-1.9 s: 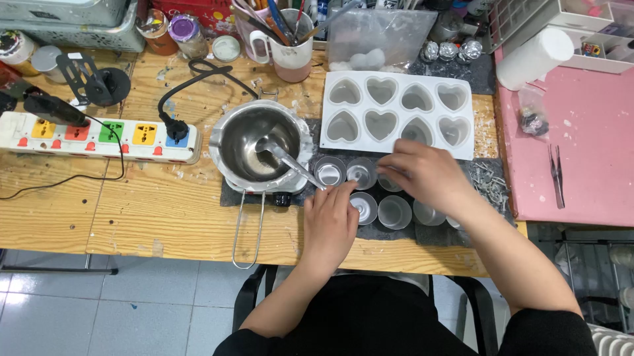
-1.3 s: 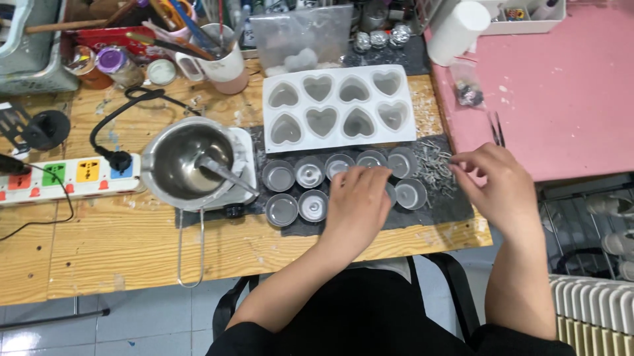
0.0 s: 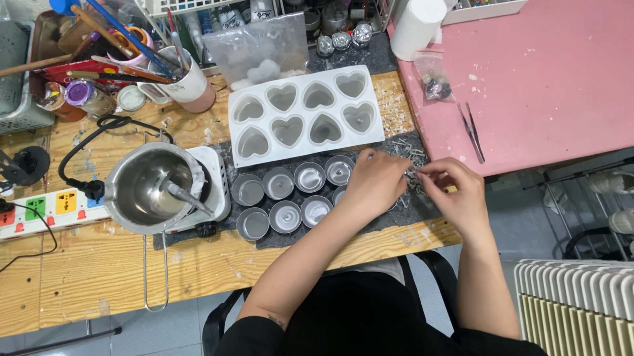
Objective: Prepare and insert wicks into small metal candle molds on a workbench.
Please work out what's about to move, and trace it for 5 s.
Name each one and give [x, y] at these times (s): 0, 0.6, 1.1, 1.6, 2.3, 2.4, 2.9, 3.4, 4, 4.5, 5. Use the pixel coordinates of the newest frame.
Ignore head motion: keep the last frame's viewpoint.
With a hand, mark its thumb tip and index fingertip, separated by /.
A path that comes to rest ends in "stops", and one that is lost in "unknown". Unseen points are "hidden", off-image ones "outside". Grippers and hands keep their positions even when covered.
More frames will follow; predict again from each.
short candle wick with metal tab: [416, 173] [406, 193] [381, 197] [380, 138] [349, 85] [348, 85] stops
left hand: [402, 182]/[405, 171] [396, 203]/[401, 189] [371, 207]/[374, 193] [328, 183]/[322, 159] [314, 180]/[299, 157] [315, 180]/[297, 154] [314, 177]/[296, 153] [313, 178]/[296, 154] [313, 179]/[296, 154] [315, 180]/[297, 155] [357, 187]/[358, 167]
right hand: [422, 176]/[425, 168] [417, 196]/[417, 193] [390, 201]/[393, 193] [385, 141]/[383, 133] [355, 89]/[357, 84] [355, 89]/[357, 86] [353, 91]/[355, 88] [354, 91]/[354, 89] [353, 91]/[354, 89] [359, 86]/[365, 80] [413, 155]/[418, 146]

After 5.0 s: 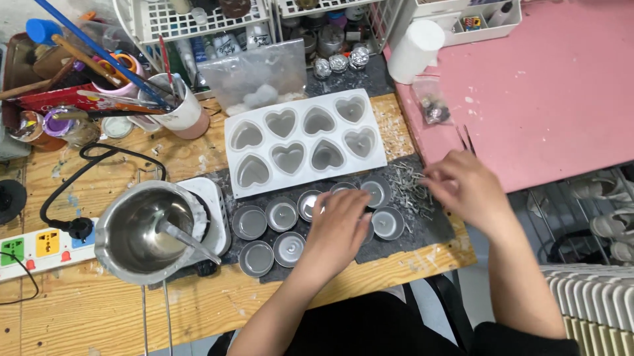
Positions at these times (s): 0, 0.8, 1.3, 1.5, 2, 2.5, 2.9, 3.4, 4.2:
short candle wick with metal tab: hidden hidden [417, 203] [417, 214] [388, 216] [320, 185] [257, 173] stops
left hand: [368, 219]/[368, 197] [403, 207]/[407, 187] [414, 212]/[413, 191] [418, 222]/[414, 210] [378, 227]/[380, 214] [334, 209]/[312, 189] [329, 211]/[292, 186] [326, 214]/[294, 189] [321, 215]/[296, 189]
right hand: [424, 184]/[429, 174] [411, 210]/[416, 196] [420, 208]/[423, 197] [416, 223]/[421, 210] [393, 224]/[394, 212] [326, 193]/[318, 180] [260, 177]/[261, 170] stops

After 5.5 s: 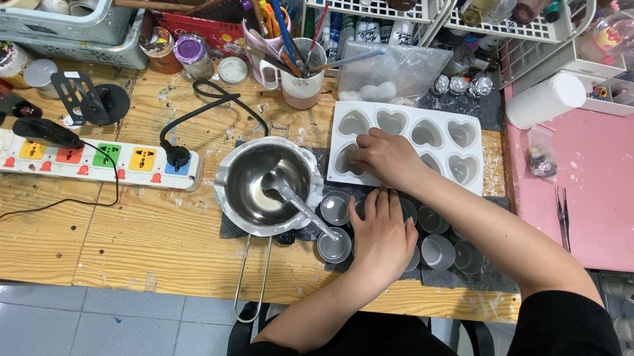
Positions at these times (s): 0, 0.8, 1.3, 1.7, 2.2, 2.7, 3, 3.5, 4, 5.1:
left hand: [410, 224]/[391, 192] [423, 230]/[415, 197] [479, 253]/[486, 228] [498, 235]/[499, 231] [496, 211]/[494, 217] [495, 211]/[491, 216] [500, 217]/[496, 216] [496, 214]/[494, 214] [495, 211]/[493, 214] [523, 237]/[515, 232]
right hand: [357, 165]/[358, 158] [451, 182]/[448, 168] [531, 246]/[538, 237] [502, 260]/[508, 254] [514, 253]/[524, 244] [510, 241]/[515, 240] [516, 240]/[523, 235] [514, 238]/[525, 228] [508, 238]/[515, 231] [515, 249]/[527, 243]

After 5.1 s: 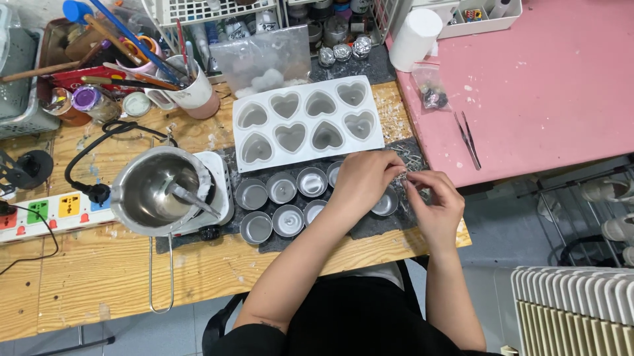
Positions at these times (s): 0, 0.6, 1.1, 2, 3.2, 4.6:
short candle wick with metal tab: [405, 173] [398, 188] [353, 184] [363, 205] [351, 221] [324, 219]
left hand: [403, 170]/[399, 168] [392, 184]/[393, 177] [344, 187]/[344, 177] [356, 205]/[352, 197] [345, 230]/[343, 219] [325, 227]/[316, 204]
right hand: [405, 183]/[411, 174] [407, 198]/[413, 189] [417, 182]/[421, 176] [368, 214]/[372, 200] [354, 239]/[358, 219] [336, 224]/[335, 214]

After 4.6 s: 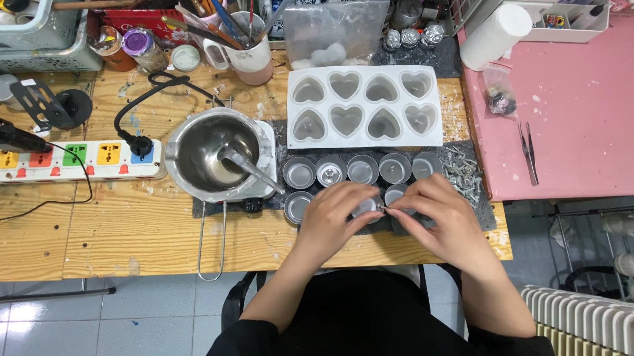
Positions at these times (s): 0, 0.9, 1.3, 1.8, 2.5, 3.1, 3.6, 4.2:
short candle wick with metal tab: [382, 209] [364, 204] [363, 204] [362, 204] [369, 206] [369, 206] hidden hidden
left hand: [379, 217]/[375, 192] [366, 228]/[359, 194] [367, 227]/[359, 194] [366, 227]/[358, 194] [378, 230]/[373, 189] [440, 189]/[448, 181] [444, 165]/[442, 167] [454, 158]/[447, 160]
right hand: [394, 216]/[395, 206] [375, 213]/[371, 205] [374, 213]/[371, 206] [373, 213]/[370, 207] [420, 200]/[422, 190] [465, 201]/[467, 184] [460, 176]/[467, 165] [467, 172]/[470, 166]

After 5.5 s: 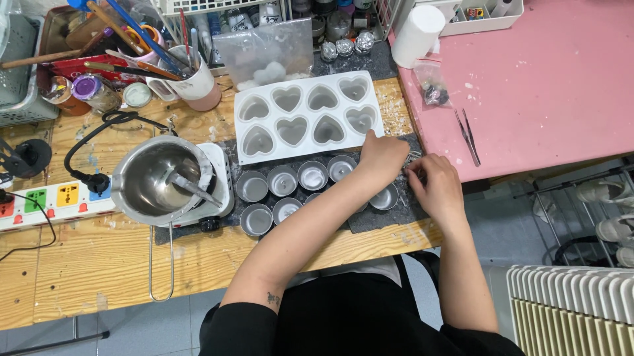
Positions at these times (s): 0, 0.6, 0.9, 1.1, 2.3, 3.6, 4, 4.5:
short candle wick with metal tab: hidden hidden hidden [411, 146] [371, 184] [358, 215] [364, 210] [359, 224]
left hand: [394, 158]/[394, 160] [397, 153]/[398, 157] [402, 154]/[401, 155] [399, 150]/[398, 150] [366, 181]/[365, 178] [358, 223]/[360, 207] [356, 220]/[357, 208] [356, 231]/[355, 220]
right hand: [410, 174]/[414, 169] [414, 177]/[413, 164] [410, 179]/[413, 164] [409, 177]/[410, 167] [417, 173]/[425, 158] [375, 216]/[365, 209] [367, 223]/[370, 206] [360, 228]/[361, 214]

